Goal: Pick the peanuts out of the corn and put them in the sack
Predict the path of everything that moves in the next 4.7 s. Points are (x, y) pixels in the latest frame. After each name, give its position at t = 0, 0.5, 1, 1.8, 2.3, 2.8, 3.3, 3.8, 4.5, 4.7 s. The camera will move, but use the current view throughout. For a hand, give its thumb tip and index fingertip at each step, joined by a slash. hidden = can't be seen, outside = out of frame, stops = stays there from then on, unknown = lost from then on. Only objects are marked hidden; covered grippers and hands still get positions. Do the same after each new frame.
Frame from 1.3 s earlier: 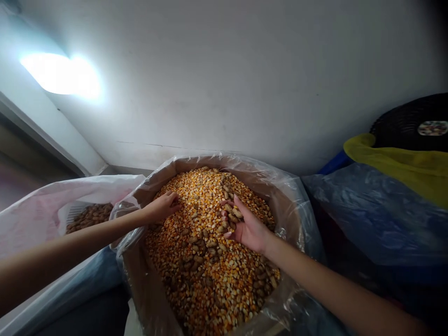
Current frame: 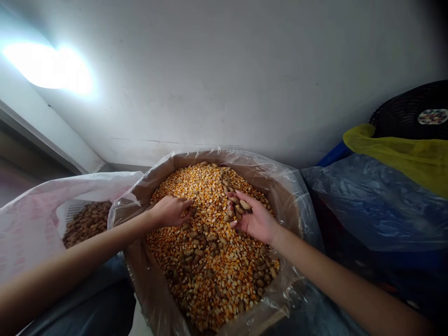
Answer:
handful of peanuts: (237, 208) (236, 211) (235, 211) (232, 211) (145, 198) hidden hidden hidden hidden hidden
handful of peanuts: hidden hidden hidden hidden (154, 260) (154, 260) hidden hidden (211, 225) (208, 226)
left hand: (192, 212)/(188, 211) (201, 216)/(195, 214) (162, 200)/(158, 207) (126, 222)/(135, 217) (54, 227)/(64, 209) (32, 236)/(48, 223) (198, 231)/(198, 231) (189, 202)/(192, 203) (191, 204)/(192, 207) (191, 204)/(193, 208)
right hand: (236, 194)/(229, 193) (234, 197)/(228, 195) (233, 199)/(227, 195) (227, 204)/(223, 197) (133, 187)/(132, 189) (150, 202)/(150, 206) (198, 275)/(183, 259) (189, 266)/(185, 258) (215, 204)/(203, 208) (214, 204)/(204, 206)

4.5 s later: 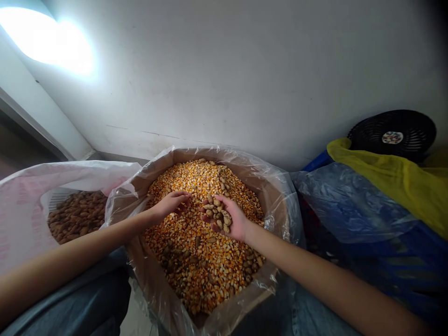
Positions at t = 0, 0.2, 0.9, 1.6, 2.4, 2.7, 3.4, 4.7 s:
handful of peanuts: (218, 214) (216, 214) (215, 214) (227, 202) (276, 188) (269, 186) (262, 188) (259, 190)
small handful of peanuts: hidden hidden hidden hidden hidden (211, 163) (203, 172) (190, 169)
left hand: (192, 197)/(192, 200) (191, 197)/(192, 201) (194, 200)/(196, 205) (194, 200)/(194, 204) (233, 181)/(230, 178) (216, 153)/(218, 158) (210, 156)/(213, 172) (195, 162)/(197, 158)
right hand: (215, 198)/(204, 201) (214, 198)/(205, 200) (215, 195)/(202, 196) (222, 190)/(225, 196) (265, 177)/(266, 180) (261, 178)/(263, 181) (258, 179)/(259, 182) (255, 179)/(256, 182)

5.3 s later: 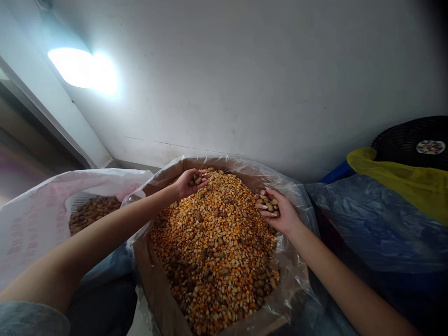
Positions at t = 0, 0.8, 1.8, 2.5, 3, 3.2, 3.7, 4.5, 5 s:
handful of peanuts: (267, 203) (269, 203) (268, 204) (267, 204) (268, 204) (268, 205) (267, 205) (265, 206) (235, 202)
small handful of peanuts: (198, 178) (206, 178) (217, 198) (217, 189) hidden hidden hidden hidden hidden
left hand: (201, 174)/(204, 171) (208, 180)/(211, 171) (220, 206)/(221, 203) (226, 182)/(227, 189) (206, 214)/(201, 213) (198, 222)/(201, 216) (195, 193)/(191, 191) (205, 204)/(204, 199) (133, 185)/(139, 194)

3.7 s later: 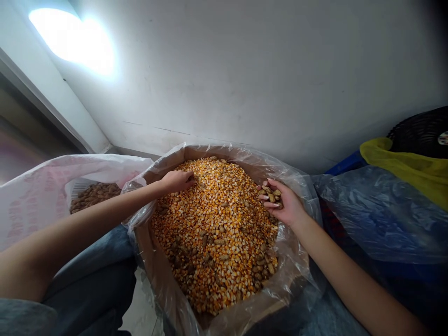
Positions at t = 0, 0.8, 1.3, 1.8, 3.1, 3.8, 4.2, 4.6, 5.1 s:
handful of peanuts: (271, 194) (269, 195) (239, 190) (200, 184) hidden hidden hidden hidden hidden
left hand: (196, 181)/(192, 179) (206, 193)/(205, 188) (132, 171)/(138, 180) (44, 186)/(63, 178) (194, 172)/(195, 170) (200, 174)/(204, 171) (200, 178)/(202, 176) (179, 172)/(182, 172) (178, 186)/(174, 185)

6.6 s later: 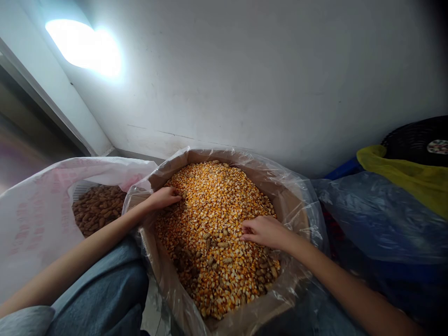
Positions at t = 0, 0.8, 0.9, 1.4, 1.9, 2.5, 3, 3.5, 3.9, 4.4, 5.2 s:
small handful of peanuts: hidden (240, 221) (241, 220) (241, 222) (240, 224) hidden hidden hidden hidden hidden (241, 230)
small handful of peanuts: hidden hidden hidden (177, 199) (177, 191) (187, 198) (197, 205) hidden hidden hidden hidden
left hand: (182, 198)/(178, 200) (189, 193)/(189, 191) (188, 192)/(188, 190) (186, 183)/(187, 192) (182, 182)/(182, 189) (207, 234)/(207, 238) (206, 204)/(199, 208) (212, 238)/(212, 237) (207, 241)/(210, 244) (212, 243)/(212, 238) (220, 229)/(211, 235)
right hand: (242, 237)/(247, 236) (240, 213)/(235, 216) (241, 212)/(237, 219) (230, 236)/(225, 231) (231, 214)/(228, 220) (219, 246)/(216, 244) (218, 236)/(214, 234) (220, 239)/(219, 237) (222, 235)/(222, 234) (223, 228)/(233, 239) (234, 219)/(231, 230)

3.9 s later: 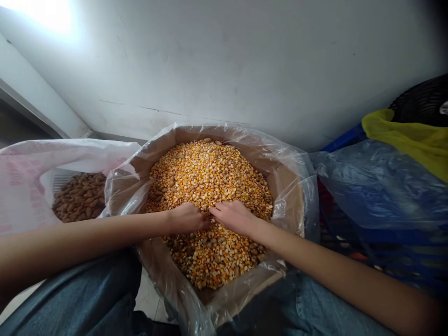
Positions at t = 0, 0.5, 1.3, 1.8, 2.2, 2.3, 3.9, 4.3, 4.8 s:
left hand: (199, 223)/(203, 225) (204, 225)/(205, 220) (211, 211)/(203, 218) (204, 241)/(208, 241) (198, 200)/(198, 204) (177, 177)/(180, 184) unknown
right hand: (215, 216)/(215, 215) (214, 210)/(225, 220) (226, 200)/(222, 212) (223, 240)/(224, 243) (217, 210)/(219, 218) (219, 202)/(221, 210) (181, 239)/(185, 230) (183, 237)/(181, 232) (186, 242)/(185, 230)

